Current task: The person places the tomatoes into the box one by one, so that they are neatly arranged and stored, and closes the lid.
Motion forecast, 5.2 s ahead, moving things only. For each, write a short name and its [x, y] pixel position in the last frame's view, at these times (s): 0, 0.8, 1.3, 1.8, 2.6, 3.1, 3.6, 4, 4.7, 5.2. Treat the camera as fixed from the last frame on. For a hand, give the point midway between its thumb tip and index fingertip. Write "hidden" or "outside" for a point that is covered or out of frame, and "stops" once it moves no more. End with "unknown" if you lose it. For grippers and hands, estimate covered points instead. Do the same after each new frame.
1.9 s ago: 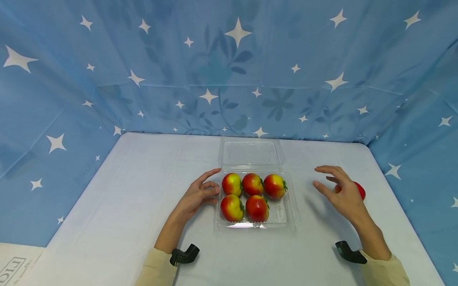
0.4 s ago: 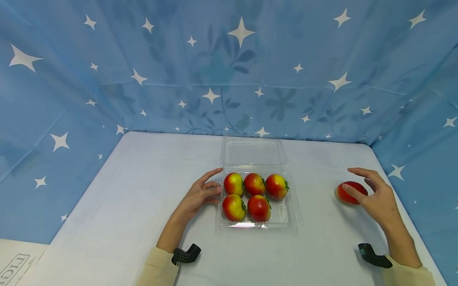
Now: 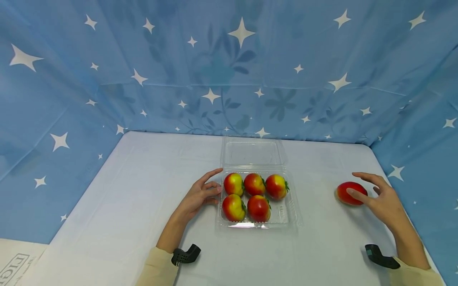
red and yellow tomato: [351, 193] [351, 193] [350, 193] [346, 190] [332, 187] [326, 186] [324, 186] [320, 187] [314, 188] [309, 189]
right hand: [355, 182] [352, 189] [353, 192] [349, 189] [336, 186] [332, 187] [330, 185] [324, 185] [315, 185] [311, 188]

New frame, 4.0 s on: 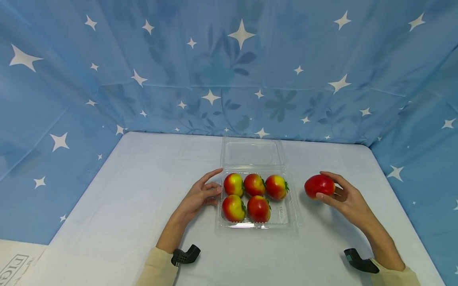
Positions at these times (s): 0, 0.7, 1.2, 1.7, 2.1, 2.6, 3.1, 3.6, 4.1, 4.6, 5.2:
red and yellow tomato: [320, 187] [314, 188] [309, 189] [305, 190] [303, 190] [297, 193] [291, 198] [284, 205] [282, 207] stops
right hand: [324, 185] [315, 185] [311, 188] [308, 189] [307, 187] [302, 190] [296, 195] [289, 202] [285, 206] [284, 208] [282, 210]

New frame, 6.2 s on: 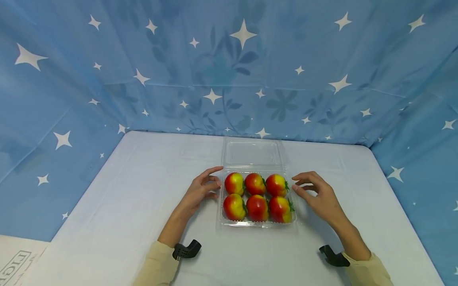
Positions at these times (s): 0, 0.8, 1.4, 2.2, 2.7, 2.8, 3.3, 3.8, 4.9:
clear plastic clamshell box: [256, 186] [256, 186] [256, 185] [255, 181] [256, 179] [256, 178] [257, 178] stops
left hand: [225, 176] [225, 168] [225, 167] [224, 166] [224, 165] [224, 165] [226, 163] [225, 157] [225, 128]
right hand: [297, 184] [294, 172] [292, 173] [295, 168] [296, 159] [296, 159] [297, 158] [299, 156] [300, 155]

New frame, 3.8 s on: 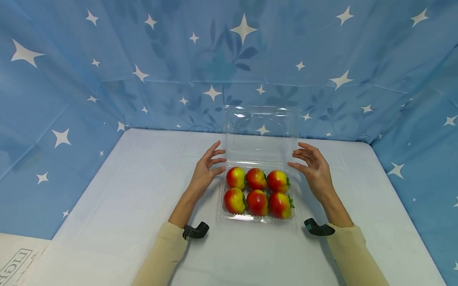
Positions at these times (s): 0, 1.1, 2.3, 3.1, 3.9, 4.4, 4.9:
clear plastic clamshell box: [258, 173] [259, 172] [258, 171] [259, 166] stops
left hand: [226, 154] [225, 126] [225, 138] [228, 154] [229, 164] [228, 167] [227, 169]
right hand: [300, 153] [301, 152] [307, 145] [303, 160] [299, 170] stops

